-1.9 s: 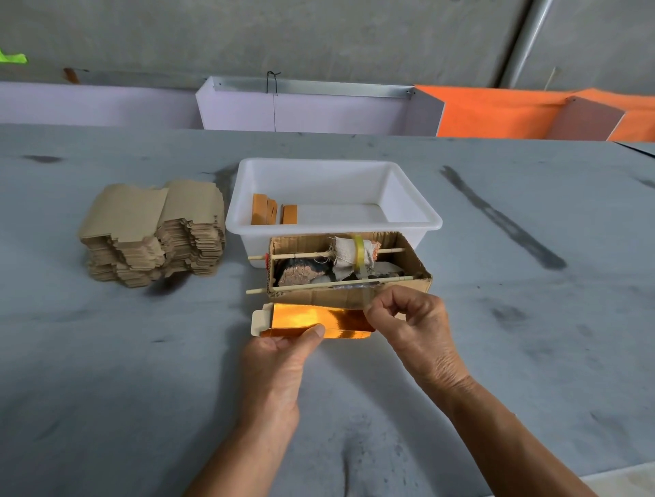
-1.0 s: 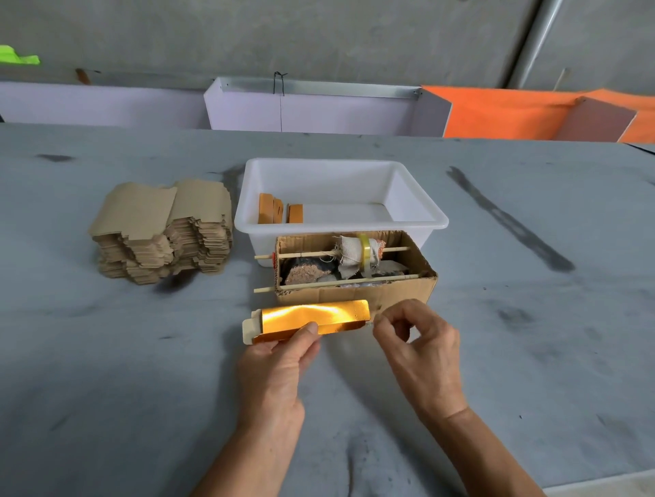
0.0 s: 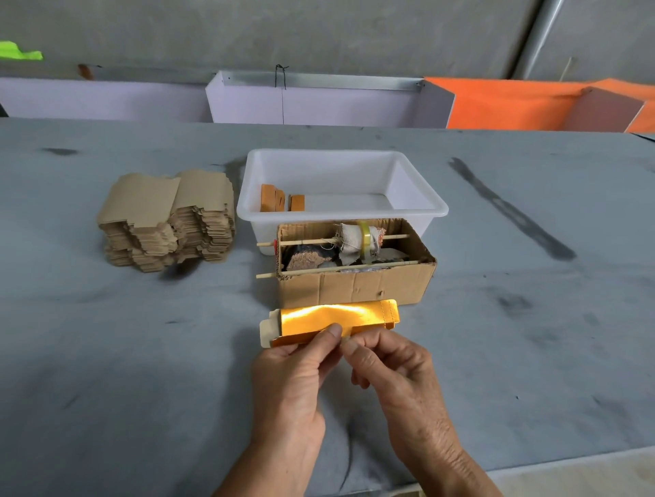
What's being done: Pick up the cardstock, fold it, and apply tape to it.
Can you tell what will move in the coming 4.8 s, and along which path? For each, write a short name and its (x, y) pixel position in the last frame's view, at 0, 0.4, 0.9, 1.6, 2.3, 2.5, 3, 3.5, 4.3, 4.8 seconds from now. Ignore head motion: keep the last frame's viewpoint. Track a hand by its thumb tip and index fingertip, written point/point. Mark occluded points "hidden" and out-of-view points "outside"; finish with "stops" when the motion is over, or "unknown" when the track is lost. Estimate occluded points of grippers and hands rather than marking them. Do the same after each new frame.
gold cardstock box blank: (333, 321) (333, 323) (333, 321) (335, 322) (330, 324) (328, 322) (332, 314) (335, 318) (344, 321) (348, 321)
small piece of clear tape: (345, 335) (340, 340) (341, 341) (343, 340) (339, 341) (337, 337) (334, 323) (338, 331) (346, 326) hidden
left hand: (337, 330)/(332, 321) (338, 333)/(333, 327) (337, 333)/(333, 325) (341, 330)/(345, 334) (337, 332)/(334, 329) (335, 329)/(329, 326) (334, 318)/(329, 316) (332, 322)/(317, 313) (342, 324)/(330, 317) (342, 307)/(342, 317)
right hand: (346, 345)/(342, 361) (345, 348)/(341, 364) (345, 349)/(346, 364) (344, 350)/(348, 367) (335, 348)/(341, 368) (335, 347)/(340, 368) (338, 338)/(336, 355) (342, 340)/(337, 346) (350, 333)/(355, 361) (349, 335)/(352, 357)

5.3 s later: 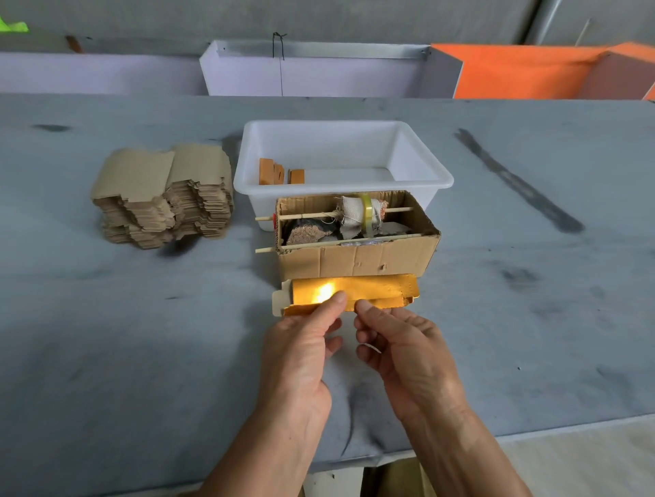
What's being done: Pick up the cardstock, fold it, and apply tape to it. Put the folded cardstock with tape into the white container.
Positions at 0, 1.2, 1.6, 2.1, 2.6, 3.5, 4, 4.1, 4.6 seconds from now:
gold cardstock box blank: (349, 292) (363, 278) (379, 283) (387, 278) (369, 280) (311, 147) (299, 145) (300, 156) (289, 174)
left hand: (343, 293)/(340, 298) (321, 291)/(318, 290) (333, 297)/(337, 302) (363, 311)/(343, 286) (338, 296)/(317, 266) (280, 184)/(280, 185) (249, 160)/(250, 154) (252, 163)/(251, 152) (260, 170)/(256, 155)
right hand: (355, 306)/(359, 322) (389, 287)/(372, 289) (360, 308)/(355, 265) (372, 301)/(360, 265) (373, 287)/(372, 286) (306, 163)/(306, 169) (301, 150)/(305, 150) (302, 161)/(309, 159) (296, 182)/(301, 178)

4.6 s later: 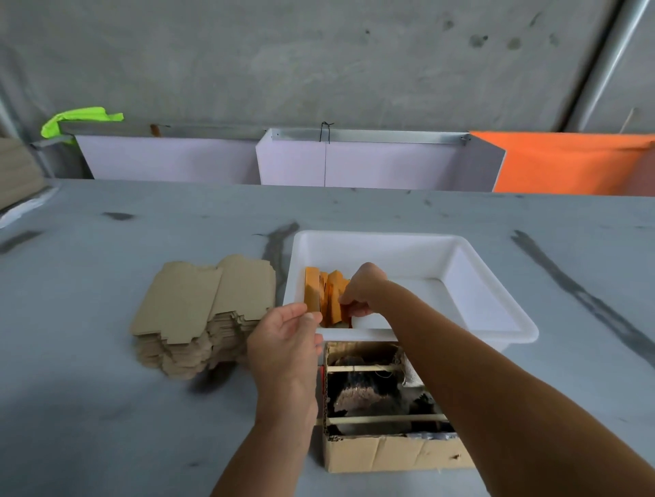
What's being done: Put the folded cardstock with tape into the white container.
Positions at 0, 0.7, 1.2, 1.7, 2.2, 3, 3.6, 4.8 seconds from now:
gold cardstock box blank: (179, 301) (179, 301) (172, 302) (168, 304) (176, 296) (312, 376) outside outside
left hand: (311, 314)/(308, 301) (253, 334)/(257, 321) (170, 378)/(169, 354) (170, 373)/(166, 354) (176, 361)/(158, 323) (270, 389)/(249, 366) (353, 473)/(351, 483) outside
right hand: (342, 300)/(349, 298) (249, 306)/(244, 281) (186, 336)/(193, 318) (188, 322)/(191, 330) (215, 296)/(196, 300) (396, 394)/(389, 406) (469, 491)/outside outside

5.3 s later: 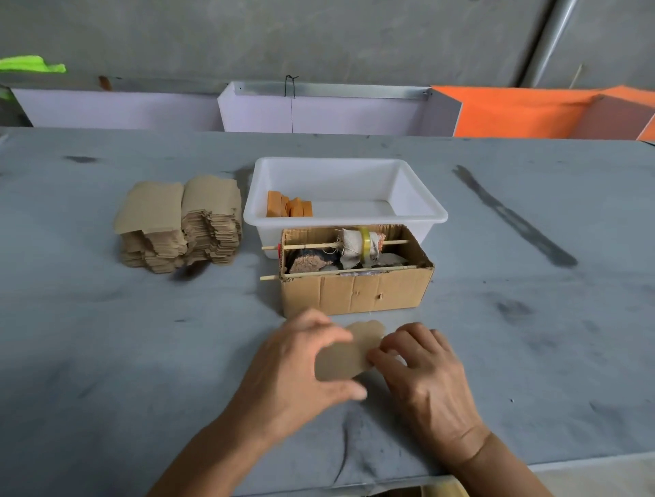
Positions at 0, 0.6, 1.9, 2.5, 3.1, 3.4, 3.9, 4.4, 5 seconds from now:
gold cardstock box blank: (347, 351) (345, 356) (345, 358) (347, 357) (346, 358) (350, 352) (350, 370) (360, 381) (364, 376)
left hand: (368, 394)/(359, 340) (322, 382)/(322, 382) (306, 373)/(307, 366) (334, 411)/(340, 402) (275, 414)/(296, 393) (277, 386)/(302, 369) (332, 320)/(331, 312) (342, 335)/(322, 321) (345, 362)/(338, 337)
right hand: (385, 348)/(384, 361) (372, 384)/(372, 387) (375, 377)/(376, 379) (372, 398)/(359, 389) (403, 403)/(392, 390) (383, 352)/(378, 338) (373, 326)/(354, 329) (367, 344)/(362, 325) (377, 340)/(363, 324)

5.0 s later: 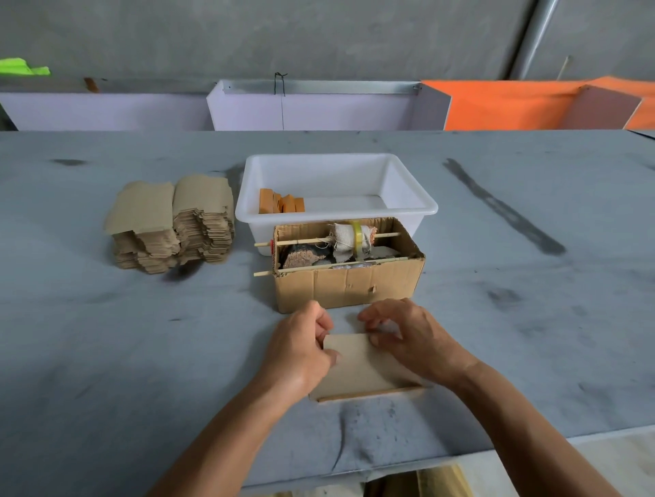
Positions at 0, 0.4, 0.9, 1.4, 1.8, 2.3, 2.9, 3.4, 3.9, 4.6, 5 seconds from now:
gold cardstock box blank: (359, 367) (349, 365) (343, 367) (346, 370) (353, 370) (347, 369) (349, 372) (339, 373) (341, 375) (338, 384) (341, 368)
left hand: (340, 354)/(333, 329) (337, 332)/(336, 331) (327, 337)/(335, 339) (307, 370)/(310, 375) (313, 347)/(337, 341) (302, 379)/(316, 370) (315, 343)/(310, 348) (324, 336)/(309, 351) (321, 349)/(320, 353) (317, 356)/(323, 353) (338, 348)/(337, 337)
right hand: (371, 331)/(357, 316) (364, 334)/(354, 331) (367, 341)/(359, 343) (368, 353)/(368, 357) (383, 364)/(365, 359) (385, 373)/(369, 357) (390, 357)/(373, 346) (373, 391)/(370, 389) (360, 325)/(352, 322) (357, 344)/(353, 342) (359, 333)/(359, 328)

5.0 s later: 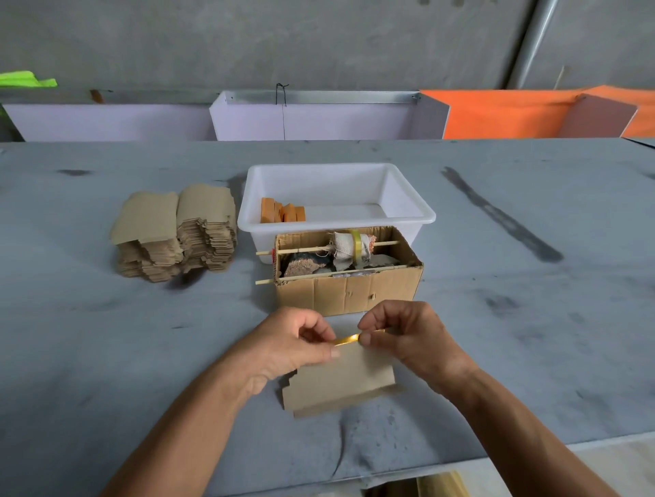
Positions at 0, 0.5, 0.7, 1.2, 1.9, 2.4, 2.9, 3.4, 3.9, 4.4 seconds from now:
gold cardstock box blank: (341, 375) (342, 330) (346, 324) (351, 333) (352, 326) (347, 339) (355, 334) (360, 314) (360, 315) (356, 325)
left hand: (338, 356)/(337, 345) (328, 312)/(323, 308) (333, 311)/(329, 308) (339, 326)/(342, 326) (340, 323)/(350, 321) (338, 346)/(344, 335) (342, 346)/(353, 332) (315, 304)/(303, 300) (323, 315)/(317, 312) (330, 315)/(331, 304)
right hand: (358, 341)/(359, 335) (381, 355)/(375, 290) (374, 327)/(373, 294) (371, 322)/(372, 299) (375, 319)/(373, 300) (367, 337)/(367, 316) (377, 332)/(379, 330) (392, 321)/(391, 318) (392, 325)/(387, 318) (388, 327)/(380, 322)

